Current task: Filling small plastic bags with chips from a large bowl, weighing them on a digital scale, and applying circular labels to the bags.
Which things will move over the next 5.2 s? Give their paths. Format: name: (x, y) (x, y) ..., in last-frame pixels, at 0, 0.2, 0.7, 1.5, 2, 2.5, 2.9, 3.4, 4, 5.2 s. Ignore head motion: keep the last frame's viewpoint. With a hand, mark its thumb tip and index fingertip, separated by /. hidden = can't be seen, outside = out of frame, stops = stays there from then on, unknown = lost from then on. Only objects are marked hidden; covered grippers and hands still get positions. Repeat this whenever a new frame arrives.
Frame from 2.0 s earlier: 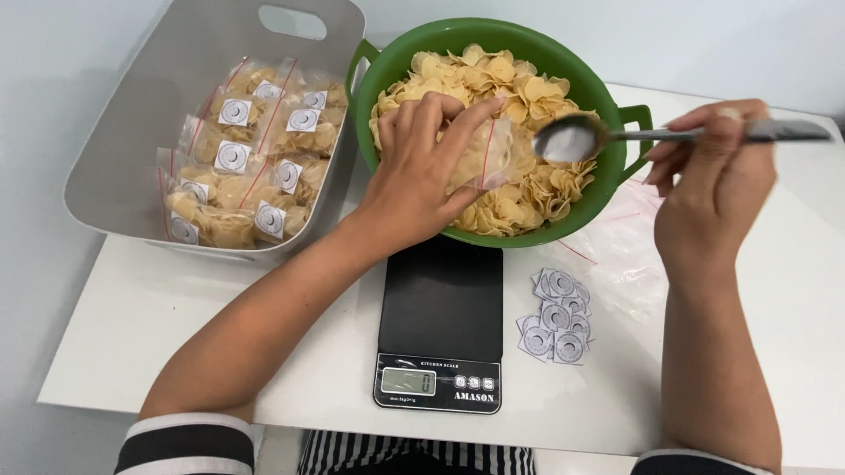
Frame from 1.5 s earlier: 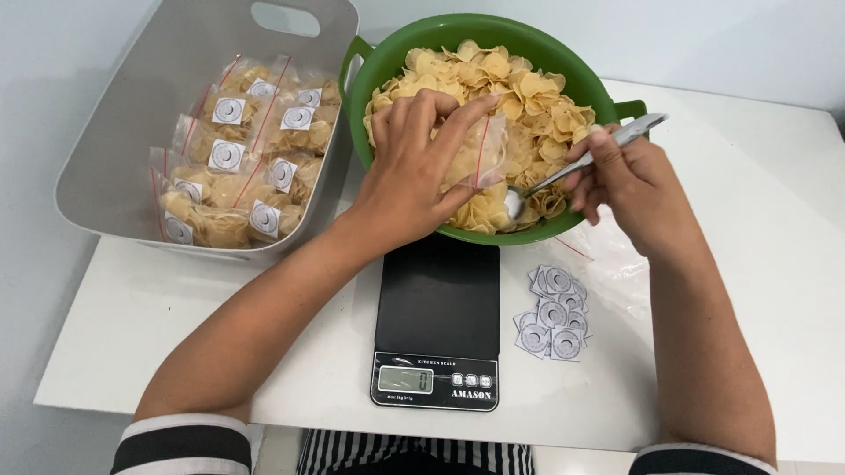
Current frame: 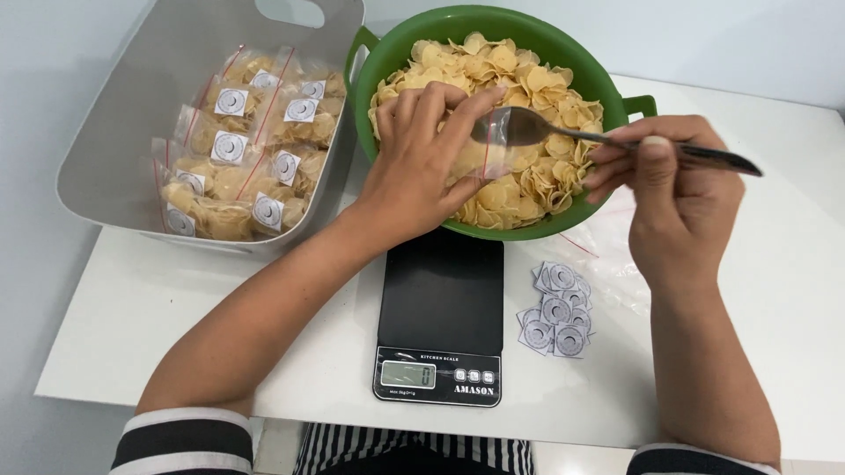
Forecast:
metal spoon: (601, 139) (654, 123) (597, 147) (598, 154) (622, 138) (642, 137) (608, 144) (622, 133) (583, 159) (501, 180)
small clear zip bag of chips: (473, 148) (475, 148) (477, 149) (477, 146) (476, 146) (471, 149) (471, 145) (469, 148) (472, 145) (479, 267)
left hand: (484, 181)/(495, 95) (484, 182)/(491, 93) (479, 175)/(493, 96) (483, 173)/(495, 99) (478, 174)/(495, 99) (484, 183)/(493, 101) (451, 176)/(494, 99) (483, 172)/(493, 98) (478, 176)/(493, 99) (501, 250)/(509, 218)
right hand: (654, 138)/(623, 136) (739, 105)/(694, 113) (634, 109)/(600, 137) (618, 119)/(592, 151) (666, 97)/(630, 128) (699, 93)/(650, 130) (666, 103)/(624, 131) (698, 97)/(652, 123) (610, 168)/(592, 156) (468, 358)/(509, 229)

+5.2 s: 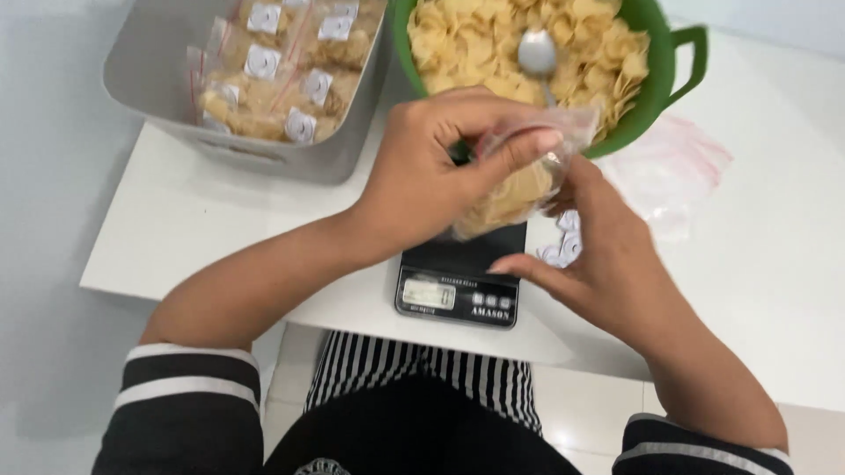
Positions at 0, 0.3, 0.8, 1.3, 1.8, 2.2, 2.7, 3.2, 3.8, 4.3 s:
small clear zip bag of chips: (519, 178) (476, 219) (465, 227) (469, 224) (469, 224) (469, 224) (469, 224) (467, 225) (465, 216) (466, 214)
left hand: (549, 148)/(559, 119) (443, 203)/(442, 199) (437, 206)/(406, 198) (421, 227)/(412, 205) (425, 243)/(417, 221) (425, 232)/(423, 214) (426, 240)/(422, 221) (428, 212)/(437, 183) (432, 162)/(420, 134) (425, 156)/(426, 138)
right hand: (496, 273)/(549, 149) (511, 263)/(523, 199) (561, 221)/(564, 232) (537, 257)/(546, 271) (537, 228)/(539, 225) (539, 225)/(541, 219) (538, 224)/(540, 218) (504, 268)/(522, 211) (507, 251)/(529, 211) (535, 238)/(543, 197)

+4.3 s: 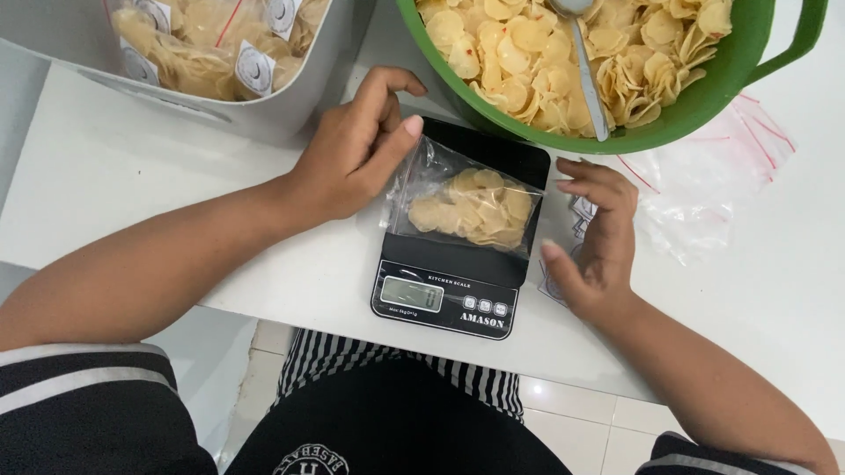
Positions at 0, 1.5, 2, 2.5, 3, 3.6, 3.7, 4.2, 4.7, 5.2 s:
metal spoon: (582, 61) (582, 61) (582, 61) (582, 61) (582, 61) (582, 61) (582, 61) (605, 31) outside (625, 7)
small clear zip bag of chips: (463, 201) (466, 201) (474, 233) (525, 202) (588, 143) (604, 31) outside outside outside outside
left hand: (416, 123)/(420, 96) (426, 165)/(435, 108) (494, 186)/(517, 162) (672, 165)/(591, 129) (668, 223)/outside (666, 77)/outside outside (605, 29)/outside outside outside
right hand: (547, 241)/(564, 189) (562, 232)/(561, 203) (474, 315)/(507, 265) (575, 223)/(613, 184) (625, 167)/(680, 123) (722, 55)/outside (726, 42)/outside (598, 124)/(595, 115) outside (714, 45)/(653, 85)

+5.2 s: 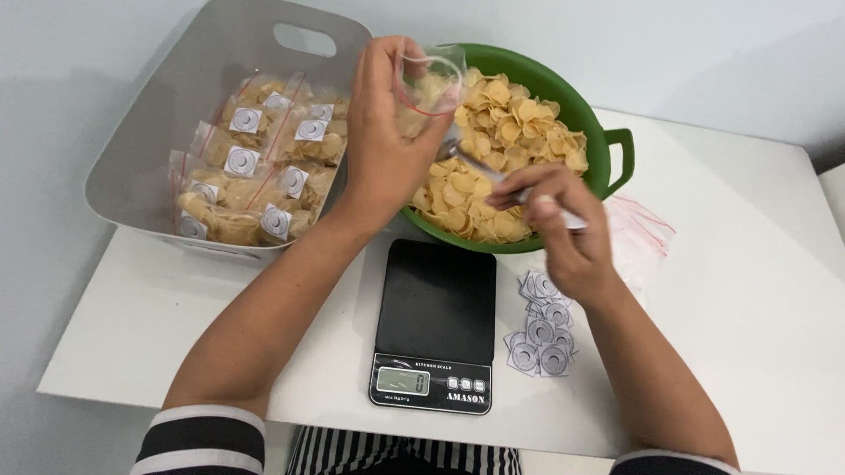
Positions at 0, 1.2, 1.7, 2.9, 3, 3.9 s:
metal spoon: (502, 179) (587, 175) (586, 180) (621, 177) (598, 181) (561, 180)
small clear zip bag of chips: (425, 92) (486, 173) (488, 173) (477, 176) (476, 175) (480, 164)
left hand: (446, 99)/(422, 66) (476, 199)/(508, 145) (498, 206)/(506, 137) (493, 216)/(493, 137) (501, 214)/(494, 133) (502, 196)/(487, 128)
right hand: (543, 200)/(526, 217) (686, 128)/(610, 167) (652, 111)/(599, 167) (726, 121)/(657, 169) (693, 130)/(624, 174) (621, 128)/(577, 170)

